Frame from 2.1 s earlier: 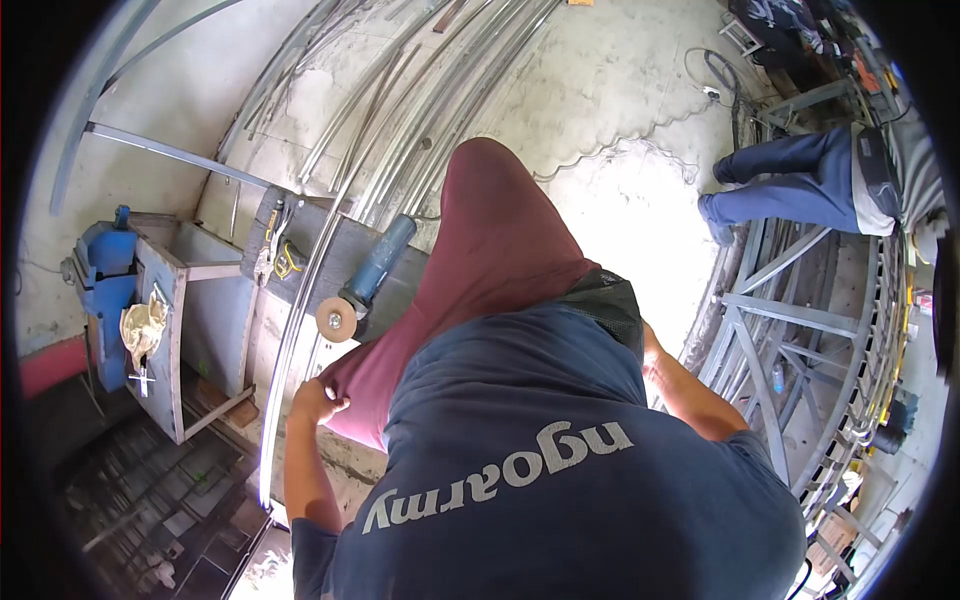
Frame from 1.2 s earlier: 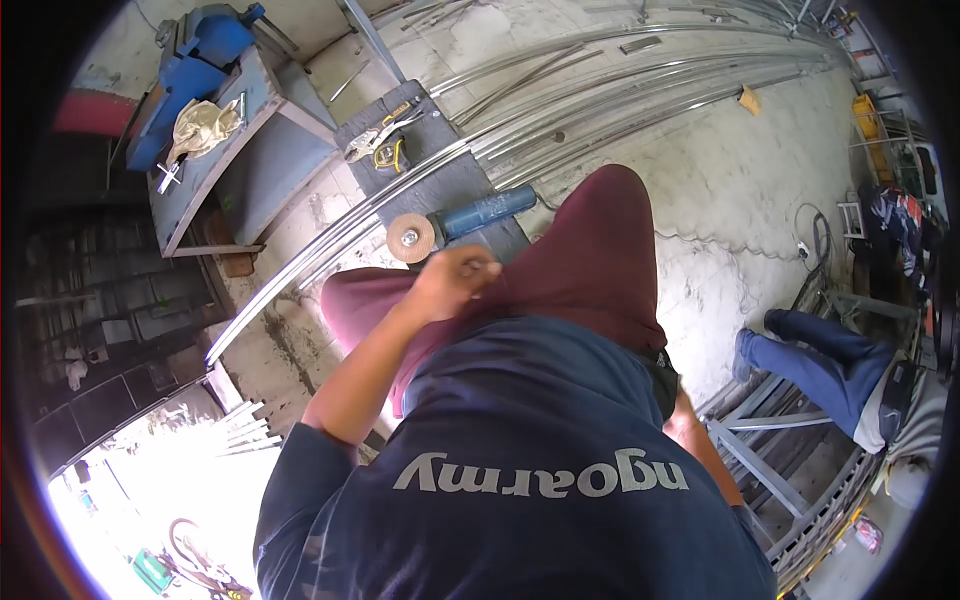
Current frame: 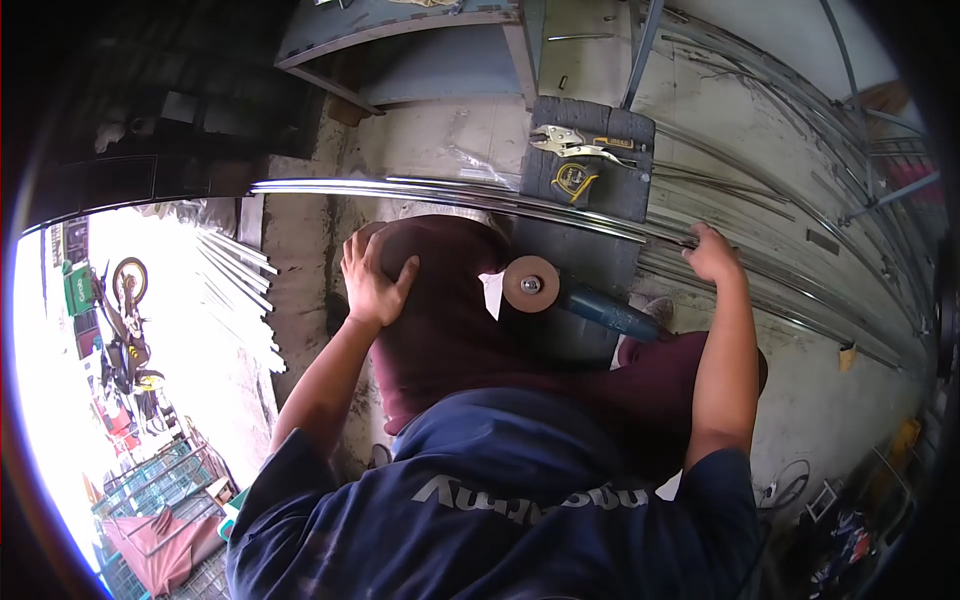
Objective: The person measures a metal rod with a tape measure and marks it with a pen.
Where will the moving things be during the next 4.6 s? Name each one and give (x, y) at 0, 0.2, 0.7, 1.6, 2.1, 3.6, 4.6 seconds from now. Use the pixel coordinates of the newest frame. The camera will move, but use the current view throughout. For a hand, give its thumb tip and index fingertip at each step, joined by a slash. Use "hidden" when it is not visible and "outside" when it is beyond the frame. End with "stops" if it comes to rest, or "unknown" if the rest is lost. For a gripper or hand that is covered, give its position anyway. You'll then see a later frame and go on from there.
short steel rod: (473, 199) (469, 202) (482, 202) (461, 189) (473, 190) (438, 229) (332, 296)
left hand: (415, 263)/(394, 228) (419, 258)/(400, 225) (414, 260)/(401, 231) (414, 190)/(430, 168) (421, 197)/(430, 160) (397, 353)/(360, 322) (315, 323)/(323, 321)
right hand: (682, 255)/(692, 233) (667, 252)/(672, 240) (658, 237)/(662, 229) (700, 249)/(709, 250) (680, 250)/(679, 232) (683, 339)/(694, 335) (568, 429)/(571, 408)

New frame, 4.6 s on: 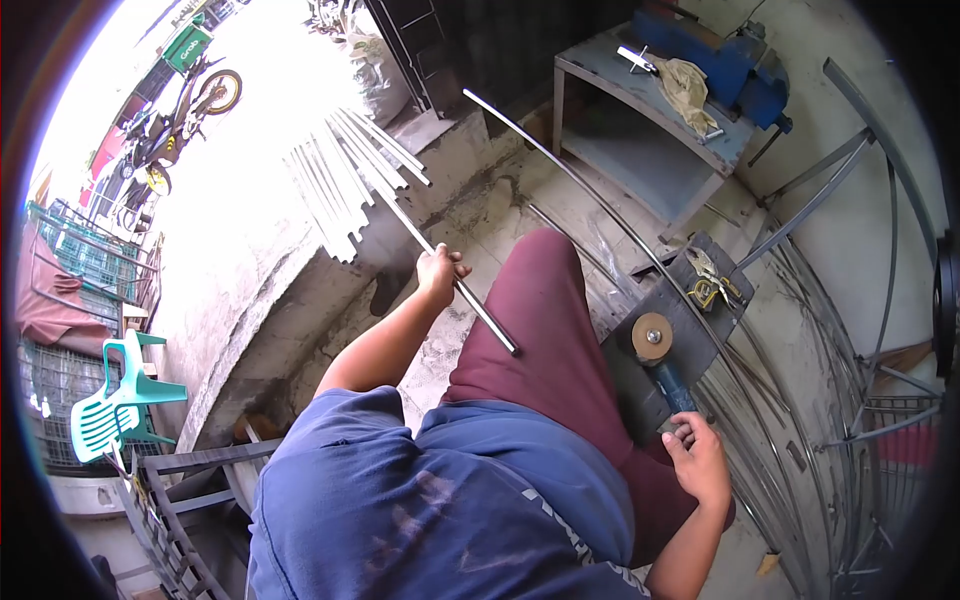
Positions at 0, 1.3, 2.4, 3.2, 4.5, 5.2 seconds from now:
short steel rod: (427, 247) (531, 283) (635, 330) (667, 368) (413, 232) (366, 185)
left hand: (443, 245)/(446, 251) (638, 370)/(642, 414) (551, 313)/(543, 294) (636, 380)/(613, 355) (497, 290)/(485, 298) (405, 230)/(416, 240)
right hand: (665, 438)/(675, 421) (600, 373)/(603, 340) (729, 416)/(742, 414) (734, 437)/(749, 436) (570, 373)/(577, 356) (710, 448)/(717, 434)

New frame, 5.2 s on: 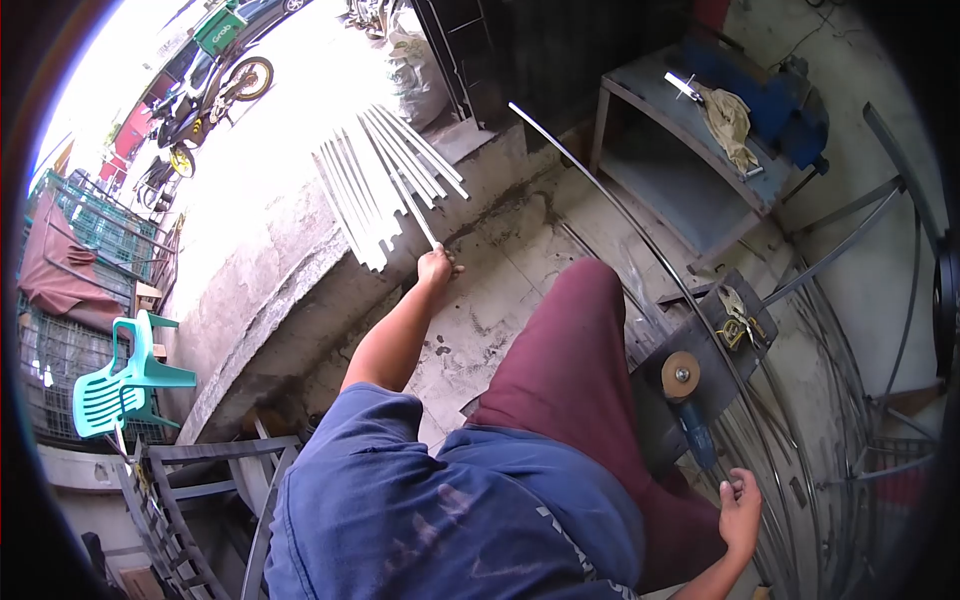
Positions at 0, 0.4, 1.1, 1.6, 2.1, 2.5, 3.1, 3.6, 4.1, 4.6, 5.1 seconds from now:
short steel rod: (405, 195) (411, 176) (411, 176) hidden hidden hidden hidden hidden hidden hidden hidden
long steel rod: (746, 393) (746, 393) (746, 393) (746, 393) (751, 397) (751, 407) (750, 409) (755, 420) (754, 417) stops
left hand: (440, 244)/(451, 255) (444, 247)/(454, 254) (484, 237)/(486, 239) (599, 237)/(602, 210) (665, 260)/(643, 245) (688, 308)/(692, 285) (679, 289)/(659, 277) (689, 312)/(704, 303) (695, 316)/(693, 308) (704, 308)/(690, 308) (703, 321)/(692, 307)
right hand: (725, 488)/(733, 474) (723, 496)/(732, 482) (746, 506)/(758, 493) (765, 472)/(777, 465) (747, 514)/(757, 519) (747, 519)/(754, 526) (749, 509)/(757, 516) (752, 502)/(760, 508) (754, 498)/(763, 504) (751, 508)/(758, 514) (748, 516)/(754, 523)

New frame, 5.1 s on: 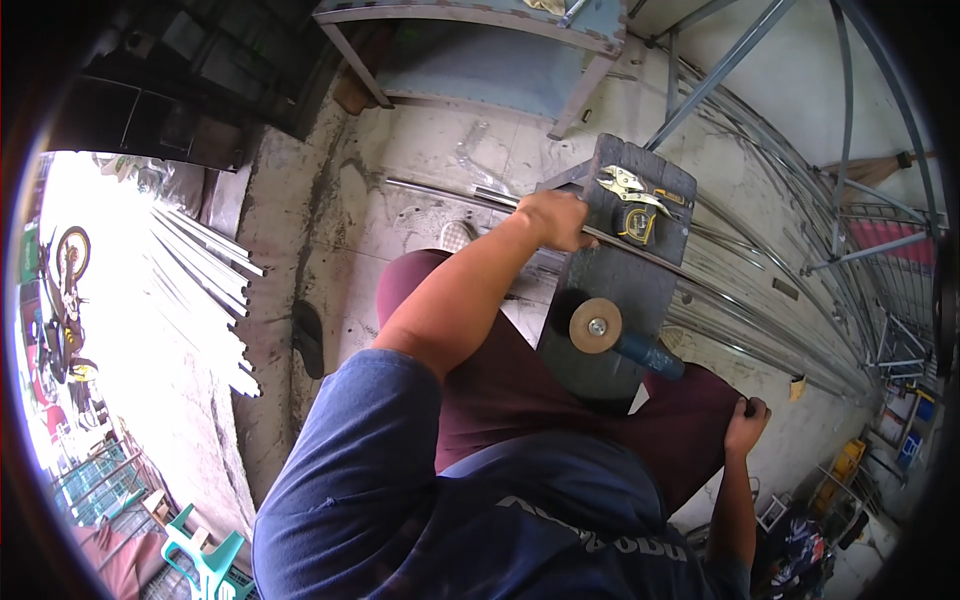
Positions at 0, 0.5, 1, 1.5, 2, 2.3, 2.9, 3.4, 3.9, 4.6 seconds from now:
long steel rod: (705, 288) (702, 284) (733, 312) (792, 438) (733, 483) (683, 482) (721, 431) (731, 451) (729, 461) (721, 454)
left hand: (593, 244)/(572, 224) (595, 236)/(578, 224) (599, 262)/(571, 232) (576, 378)/(556, 382) (337, 429)/(318, 458) (506, 444)/(476, 460) (404, 349)/(379, 358) (435, 356)/(407, 358) (438, 393)/(408, 417) (445, 457)/(462, 446)
right hand: (744, 400)/(753, 400) (744, 396)/(753, 396) (740, 398)/(754, 399) (755, 416)/(789, 424) (746, 431)/(745, 446) (613, 476)/(634, 462) (667, 427)/(670, 426) (680, 442)/(681, 441) (680, 442)/(681, 440) (637, 457)/(657, 431)

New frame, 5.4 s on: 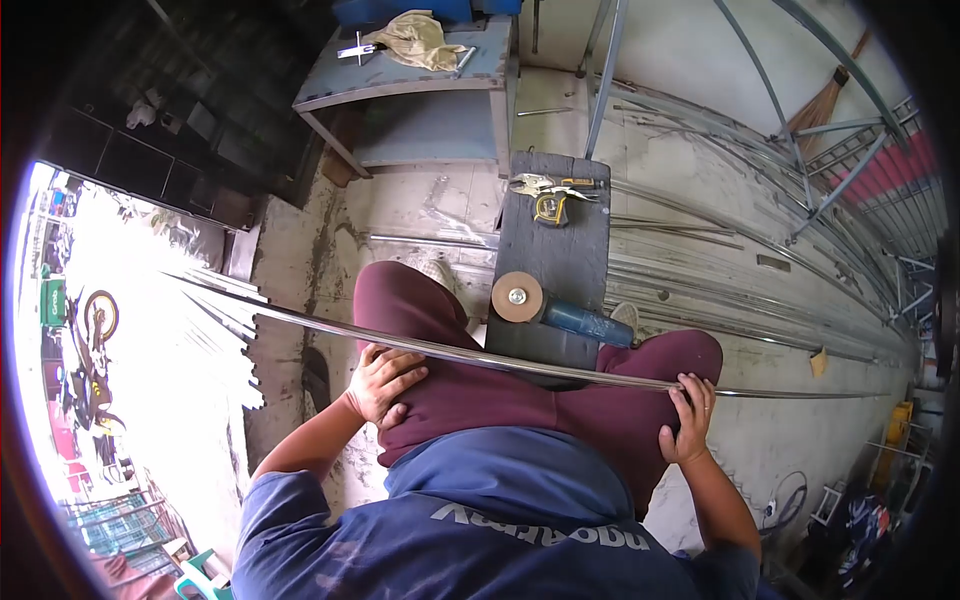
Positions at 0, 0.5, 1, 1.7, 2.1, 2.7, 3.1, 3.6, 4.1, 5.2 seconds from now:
yellow and black tape measure: (549, 208) (549, 208) (549, 208) (557, 209) (565, 227) (481, 423) (482, 482) (428, 462) (481, 487) hidden
white marker pen: (465, 58) (465, 58) (465, 58) (468, 57) (289, 364) (427, 332) (453, 421) (575, 406) (582, 421) (517, 404)
left hand: (409, 406)/(424, 370) (423, 383)/(441, 386) (452, 79)/(454, 76) (444, 67)/(429, 64) (305, 383)/(312, 387) (474, 402)/(487, 348) (493, 520)/(502, 434) (415, 416)/(447, 455) (513, 438)/(504, 464) (483, 423)/(470, 420)
right hand: (664, 425)/(674, 388) (668, 325)/(680, 295) (540, 237)/(536, 204) (542, 228)/(545, 198) (556, 235)/(562, 206) (495, 518)/(512, 428) (434, 421)/(430, 413) (565, 424)/(565, 392) (592, 430)/(568, 415) (547, 390)/(555, 380)

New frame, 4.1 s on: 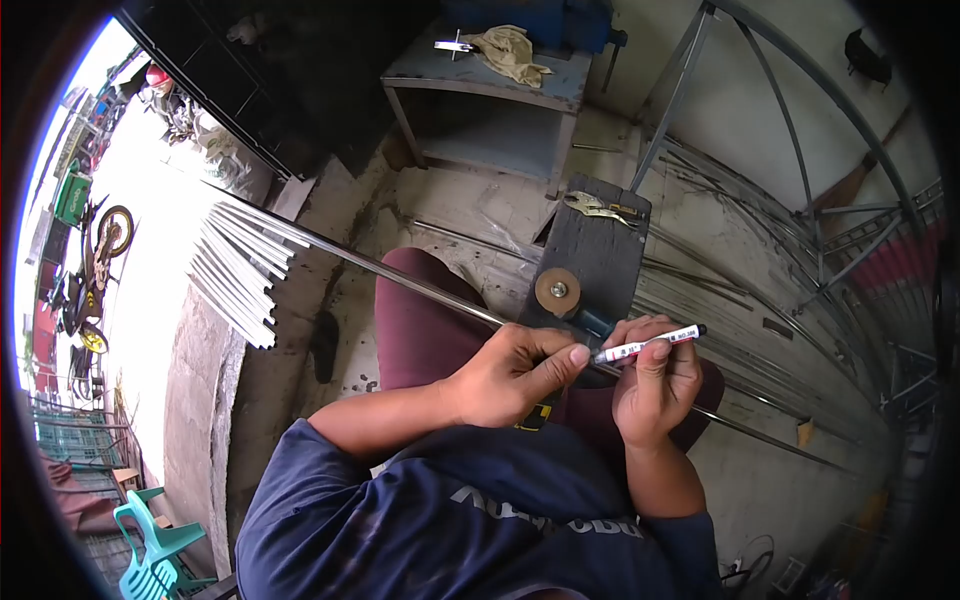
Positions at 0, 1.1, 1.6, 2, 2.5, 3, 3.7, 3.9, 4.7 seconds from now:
long steel rod: (487, 316) (487, 316) (574, 349) (591, 274) (589, 266) (588, 274) (599, 283) stops
yellow and black tape measure: (534, 415) hidden (480, 336) (431, 364) hidden hidden outside outside outside
white marker pen: (645, 345) (586, 328) (573, 369) (617, 304) (628, 297) (624, 309) (738, 292) (742, 310) hidden
left hand: (588, 351)/(565, 389) (561, 338)/(546, 339) (529, 318)/(513, 326) (460, 313)/(446, 334) (488, 298)/(465, 312) (499, 294)/(477, 300) (372, 570)/(393, 593) outside outside
right hand: (658, 343)/(634, 340) (617, 320)/(626, 310) (604, 375)/(599, 352) (637, 311)/(634, 303) (646, 303)/(644, 301) (641, 303)/(646, 299) (756, 288)/(746, 282) (750, 329)/(754, 319) outside

